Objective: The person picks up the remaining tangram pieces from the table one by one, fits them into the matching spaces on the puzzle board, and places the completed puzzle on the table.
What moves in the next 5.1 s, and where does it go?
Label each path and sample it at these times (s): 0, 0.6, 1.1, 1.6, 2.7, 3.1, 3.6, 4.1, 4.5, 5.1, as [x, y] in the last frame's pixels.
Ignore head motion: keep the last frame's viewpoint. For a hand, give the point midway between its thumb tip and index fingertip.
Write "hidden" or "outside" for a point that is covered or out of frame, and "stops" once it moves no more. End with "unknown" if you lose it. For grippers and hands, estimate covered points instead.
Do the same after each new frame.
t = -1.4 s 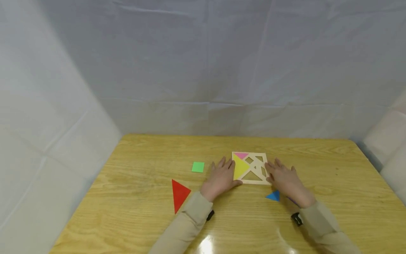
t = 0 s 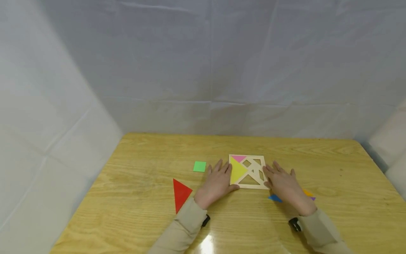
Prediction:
square wooden puzzle board: [248, 171] [246, 173] [244, 174] [243, 176] [238, 180] [236, 183] [233, 185] stops
left hand: [229, 174] [226, 176] [224, 177] [223, 178] [218, 184] [216, 186] unknown
right hand: [256, 174] [254, 176] [253, 177] [252, 179] [247, 184] [246, 186] [243, 188] [243, 188] stops

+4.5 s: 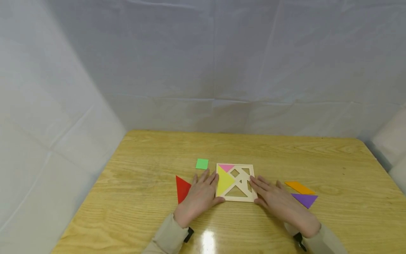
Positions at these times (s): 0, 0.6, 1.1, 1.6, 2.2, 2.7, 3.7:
large red triangle piece: [182, 189] [182, 189] [184, 193] [183, 193] [182, 191] [188, 183] [199, 185]
left hand: [215, 185] [193, 174] [178, 191] [176, 192] [174, 187] [180, 176] [192, 175]

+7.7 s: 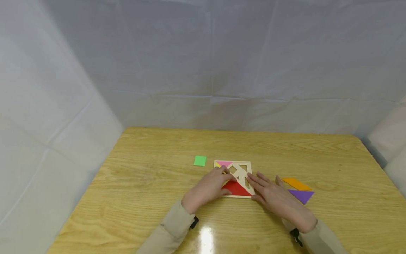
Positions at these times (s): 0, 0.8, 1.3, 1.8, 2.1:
orange parallelogram piece: [297, 184] [297, 184] [297, 184] [297, 184] [288, 182]
left hand: [228, 185] [224, 191] [226, 195] unknown
right hand: [243, 185] [243, 185] [242, 184] [275, 174] [283, 179]

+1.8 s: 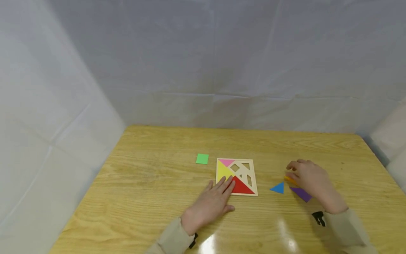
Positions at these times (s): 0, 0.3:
right hand: [278, 172] [285, 177]

